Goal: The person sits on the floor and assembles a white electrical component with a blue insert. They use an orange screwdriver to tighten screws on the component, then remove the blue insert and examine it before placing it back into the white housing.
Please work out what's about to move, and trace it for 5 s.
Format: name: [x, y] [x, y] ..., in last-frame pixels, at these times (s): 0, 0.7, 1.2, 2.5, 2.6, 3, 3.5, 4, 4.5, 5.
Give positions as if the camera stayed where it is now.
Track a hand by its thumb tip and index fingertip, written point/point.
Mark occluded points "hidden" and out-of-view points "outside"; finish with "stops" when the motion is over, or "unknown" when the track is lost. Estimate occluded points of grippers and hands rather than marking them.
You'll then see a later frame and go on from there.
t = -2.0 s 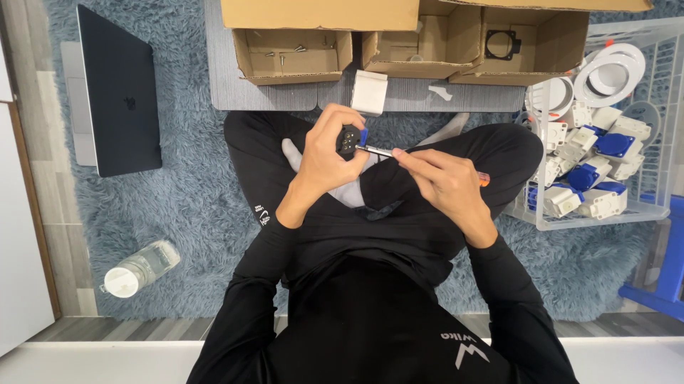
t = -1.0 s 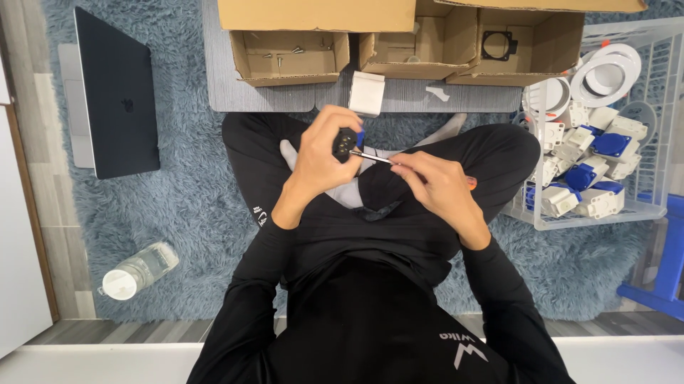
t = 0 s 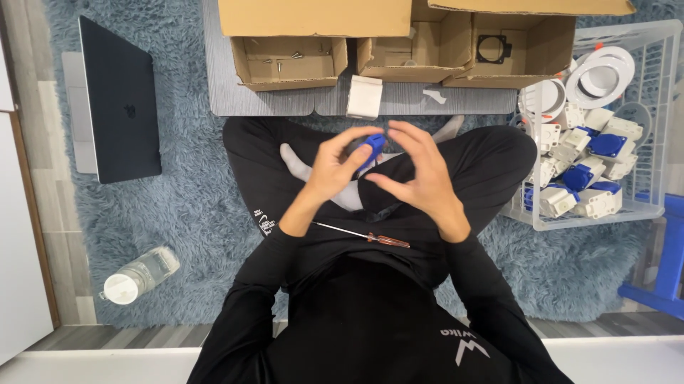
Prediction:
blue and black socket insert: [370, 151] [382, 170] [390, 167] [375, 155] [373, 155] [374, 147] [379, 149] [383, 148] [380, 143] [384, 152]
left hand: [376, 148]/[384, 131] [368, 146]/[389, 151] [373, 153]/[395, 169] [388, 177]/[380, 130] [383, 168]/[375, 126] [379, 160]/[378, 128] [386, 170]/[381, 126] [385, 166]/[380, 127] [375, 154]/[372, 119] [383, 174]/[375, 126]
right hand: [367, 174]/[389, 129] [371, 193]/[385, 145] [427, 148]/[406, 146] [394, 161]/[395, 136] [396, 160]/[396, 138] [395, 157]/[397, 132] [400, 154]/[400, 133] [402, 151]/[402, 128] [395, 160]/[398, 139] [405, 155]/[406, 134]

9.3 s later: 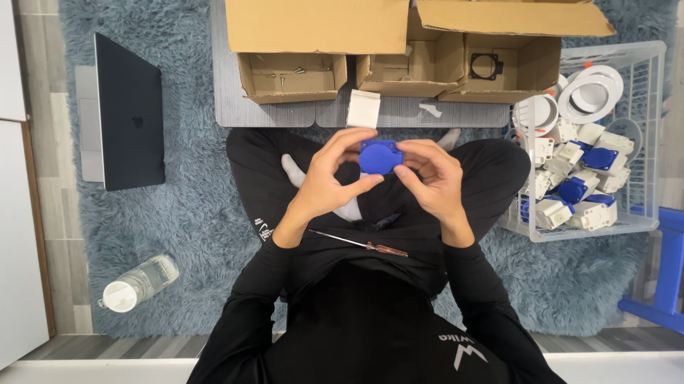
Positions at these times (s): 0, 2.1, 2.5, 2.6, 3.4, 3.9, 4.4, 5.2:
blue and black socket insert: [379, 158] hidden outside outside outside hidden hidden hidden
white socket housing: [363, 109] [363, 109] [363, 109] [363, 109] [367, 120] [387, 143] [385, 154] [389, 167]
right hand: [397, 166]/[400, 143] [411, 164]/[406, 152] [408, 158]/[403, 149] [402, 156]/[398, 148] [402, 145]/[397, 131] [392, 165]/[413, 123] [393, 182]/[410, 135] [383, 193]/[412, 136]

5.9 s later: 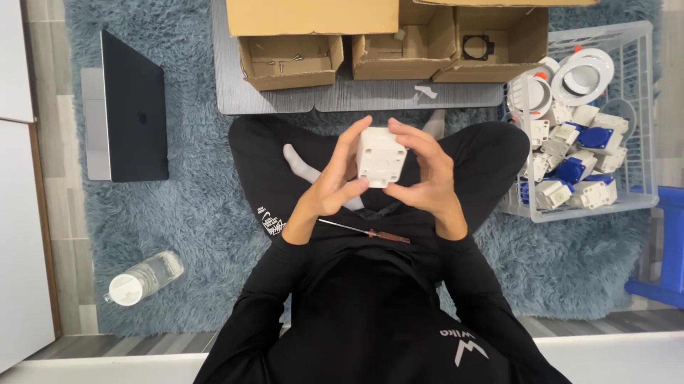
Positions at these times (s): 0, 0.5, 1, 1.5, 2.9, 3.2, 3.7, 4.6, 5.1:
white socket housing: [381, 157] [372, 160] [374, 160] [375, 149] [361, 155] [360, 152] [367, 137] [383, 134] [390, 130]
left hand: [369, 179]/[369, 118] [363, 179]/[355, 123] [365, 177]/[357, 123] [367, 168]/[358, 115] [353, 174]/[343, 123] [355, 173]/[344, 120] [360, 159]/[350, 108] [373, 158]/[370, 104] [381, 154]/[377, 98]
right hand: [375, 182]/[397, 137] [372, 194]/[391, 136] [382, 189]/[393, 135] [387, 176]/[396, 125] [372, 178]/[377, 135] [372, 175]/[377, 132] [381, 158]/[384, 118] [399, 137]/[390, 107] [408, 136]/[401, 103]

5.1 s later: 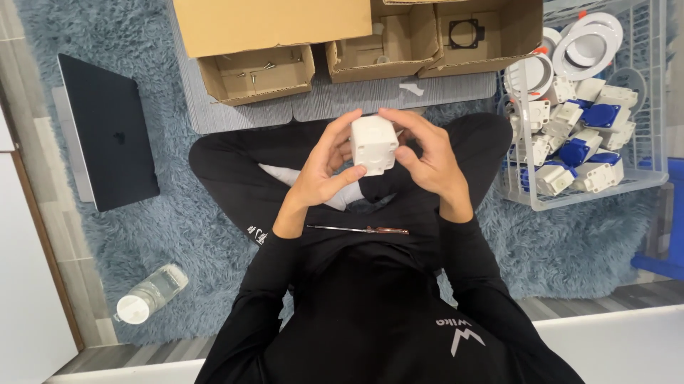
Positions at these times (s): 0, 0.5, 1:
white socket housing: [374, 144] [364, 133] [365, 121]
left hand: [367, 169]/[358, 108] [354, 149]/[354, 96] [363, 157]/[350, 83]
right hand: [393, 151]/[384, 111] [365, 153]/[375, 108] [392, 140]/[375, 89]

